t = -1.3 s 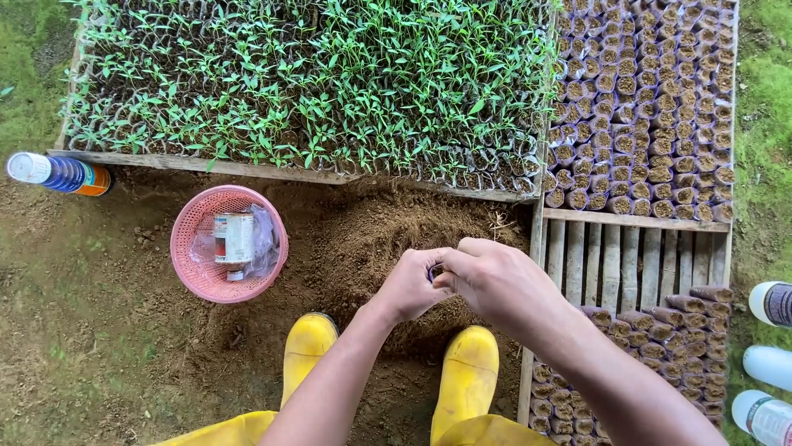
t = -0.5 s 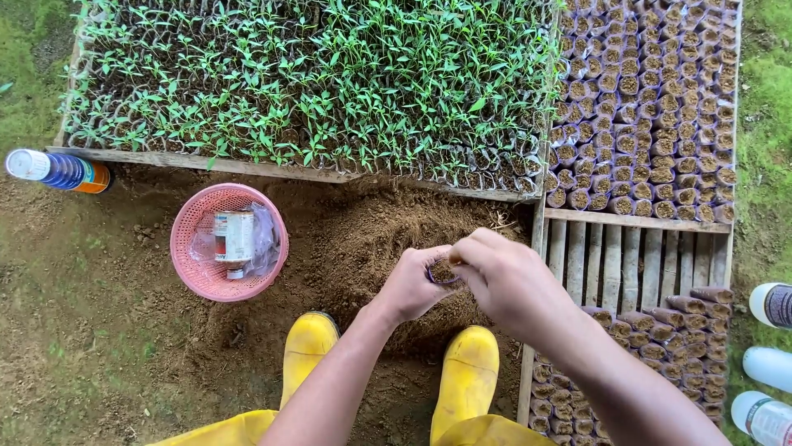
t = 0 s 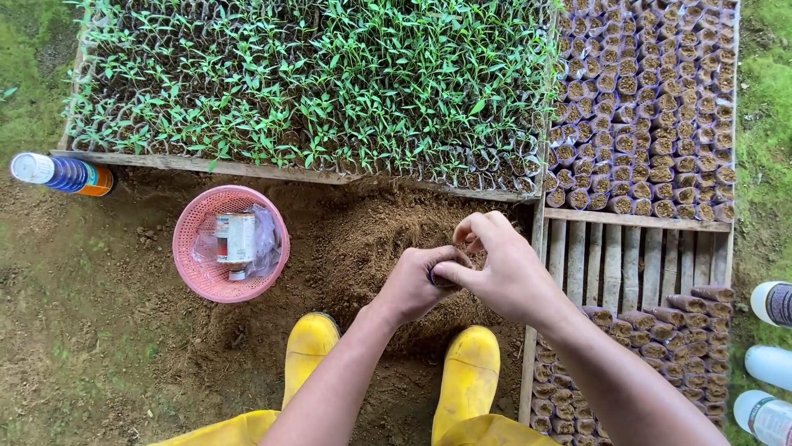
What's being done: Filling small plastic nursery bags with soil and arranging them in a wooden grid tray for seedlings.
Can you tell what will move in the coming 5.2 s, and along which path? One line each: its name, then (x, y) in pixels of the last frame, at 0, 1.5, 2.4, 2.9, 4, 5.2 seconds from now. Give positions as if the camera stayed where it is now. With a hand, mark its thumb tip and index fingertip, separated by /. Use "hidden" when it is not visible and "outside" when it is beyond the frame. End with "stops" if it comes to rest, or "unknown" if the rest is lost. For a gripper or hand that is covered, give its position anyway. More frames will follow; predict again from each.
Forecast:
soil-filled plastic nursery bag: (442, 276) (454, 260) (454, 259) (458, 255) (447, 272) (457, 258)
left hand: (462, 288)/(471, 275) (465, 267)/(466, 242) (469, 265)/(468, 244) (418, 259)/(441, 234) (471, 276)/(471, 267) (475, 266)/(467, 233)
right hand: (442, 269)/(457, 242) (450, 266)/(451, 216) (451, 261)/(449, 219) (453, 260)/(452, 213) (441, 275)/(436, 230) (446, 260)/(446, 213)

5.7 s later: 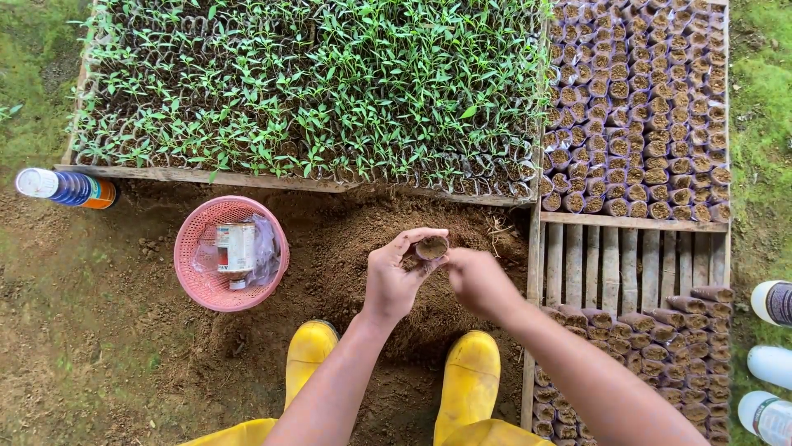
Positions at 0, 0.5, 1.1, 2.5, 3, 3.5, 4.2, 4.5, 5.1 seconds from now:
soil-filled plastic nursery bag: (431, 249) (441, 254) (433, 251) (444, 263) (445, 265) (442, 263) (446, 267) stops
left hand: (447, 256)/(440, 233) (459, 266)/(453, 240) (448, 259)/(446, 237) (459, 275)/(457, 250) (463, 269)/(464, 249) (456, 275)/(457, 248) (458, 278)/(464, 251) (468, 278)/(470, 255) (462, 271)/(466, 254)
right hand: (453, 273)/(441, 276) (436, 301)/(434, 296) (447, 269)/(447, 282) (471, 262)/(446, 257) (447, 265)/(465, 256) (479, 253)/(459, 252) (468, 262)/(465, 249) (451, 264)/(462, 240) (449, 271)/(454, 223)

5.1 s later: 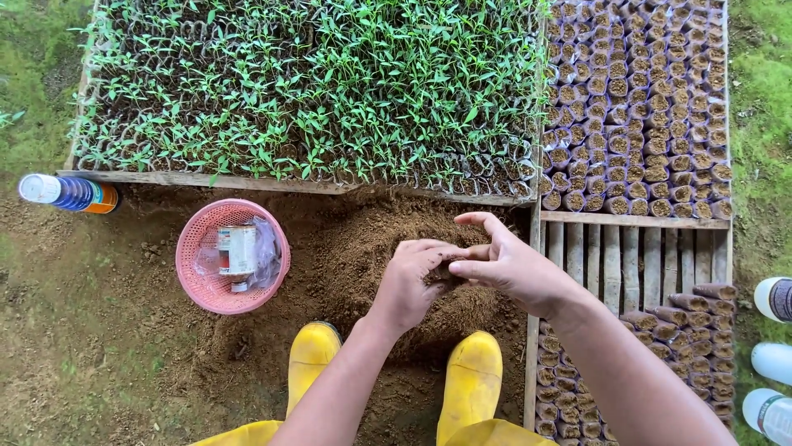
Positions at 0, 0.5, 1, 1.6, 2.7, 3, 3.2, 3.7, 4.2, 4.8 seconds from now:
soil-filled plastic nursery bag: (449, 269) (453, 266) (448, 278) (449, 273) (458, 254) (473, 251) (498, 250) (609, 258) (734, 293) (720, 307)
left hand: (462, 272)/(466, 255) (416, 269)/(459, 250) (473, 294)/(470, 272) (479, 285)/(476, 253) (466, 263)/(462, 240) (478, 259)/(473, 236) (500, 259)/(495, 236) (590, 273)/(593, 245) (694, 296)/(687, 275) (696, 282)/(671, 287)
right hand: (448, 272)/(453, 223) (453, 270)/(451, 230) (445, 290)/(437, 240) (449, 272)/(445, 229) (488, 245)/(475, 225) (490, 248)/(485, 236) (512, 249)/(505, 240) (611, 263)/(606, 262) (722, 299)/(716, 298) (696, 304)/(692, 299)

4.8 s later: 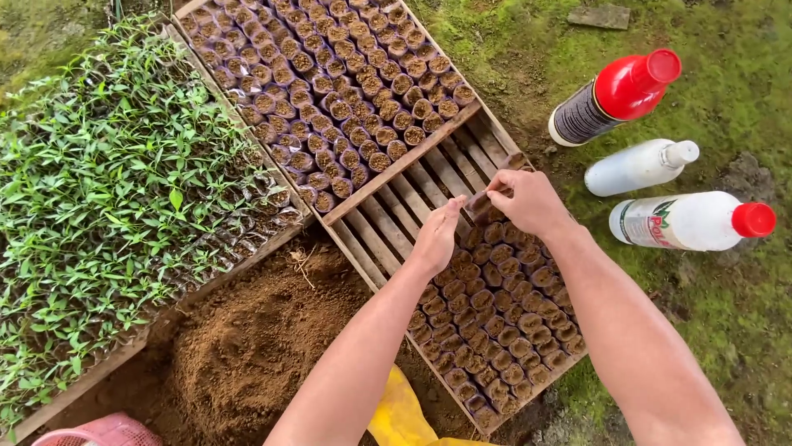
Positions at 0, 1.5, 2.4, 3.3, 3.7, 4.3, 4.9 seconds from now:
soil-filled plastic nursery bag: (480, 204) (485, 204) (342, 300) stops
empty translucent plastic nursery bag: hidden hidden hidden hidden hidden outside (65, 435)
left hand: (453, 195)/(465, 198) (470, 186)/(478, 192) (205, 330)/(227, 337) outside outside outside outside
right hand: (491, 197)/(488, 194) (492, 198)/(489, 191) (209, 315)/(207, 328) outside outside outside (67, 416)/(71, 408)

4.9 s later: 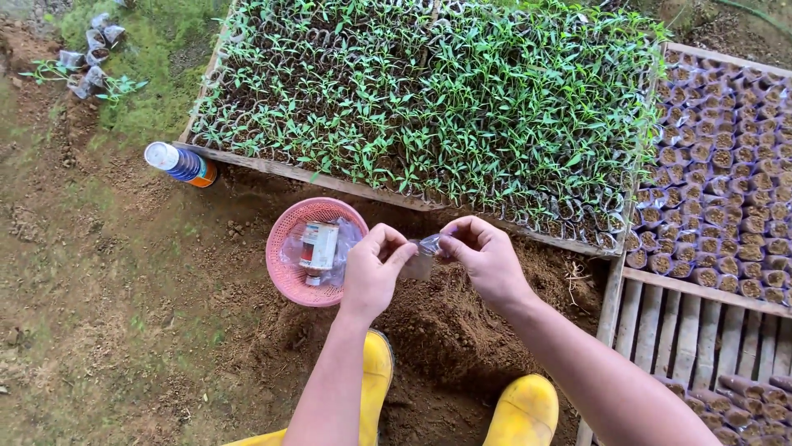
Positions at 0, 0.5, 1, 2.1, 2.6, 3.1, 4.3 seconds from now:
empty translucent plastic nursery bag: (428, 245) (404, 252) (460, 254) (579, 298) (569, 293) (518, 269) (505, 286)
left hand: (413, 245)/(409, 248) (344, 248)/(332, 236) (466, 257)/(450, 226) (571, 300)/(563, 305) (568, 294)/(567, 295) (534, 288)/(531, 287) (507, 295)/(503, 293)
right hand: (441, 237)/(442, 233) (409, 250)/(410, 244) (470, 256)/(473, 247) (563, 298)/(566, 295) (552, 291)/(546, 280) (510, 296)/(501, 275) (532, 301)/(517, 297)

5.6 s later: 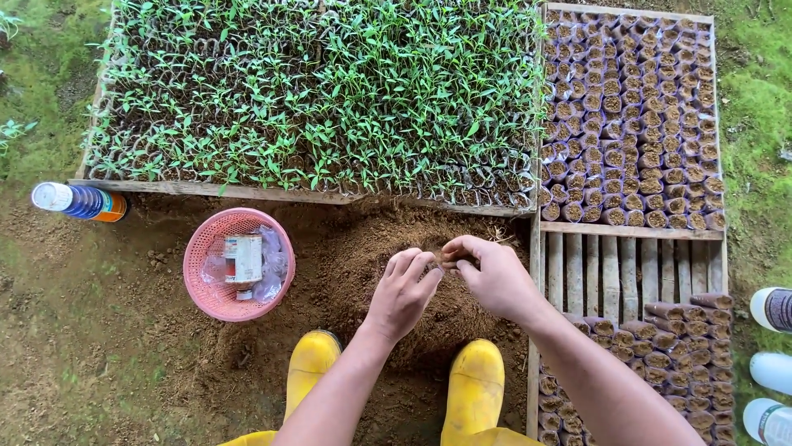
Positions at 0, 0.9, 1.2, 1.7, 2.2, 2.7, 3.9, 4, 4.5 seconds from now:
left hand: (433, 276)/(434, 277) (428, 275)/(436, 277) (430, 275)/(438, 279) (427, 272)/(437, 273) (430, 278)/(438, 272) (433, 269)/(440, 266) (442, 260)/(440, 264) stops
right hand: (464, 262)/(444, 251) (447, 267)/(424, 262) (455, 269)/(441, 258) (440, 276)/(439, 274) (436, 286)/(430, 253) (438, 272)/(437, 266) (437, 269)/(436, 266) (437, 270)/(437, 267) (442, 272)/(442, 267)

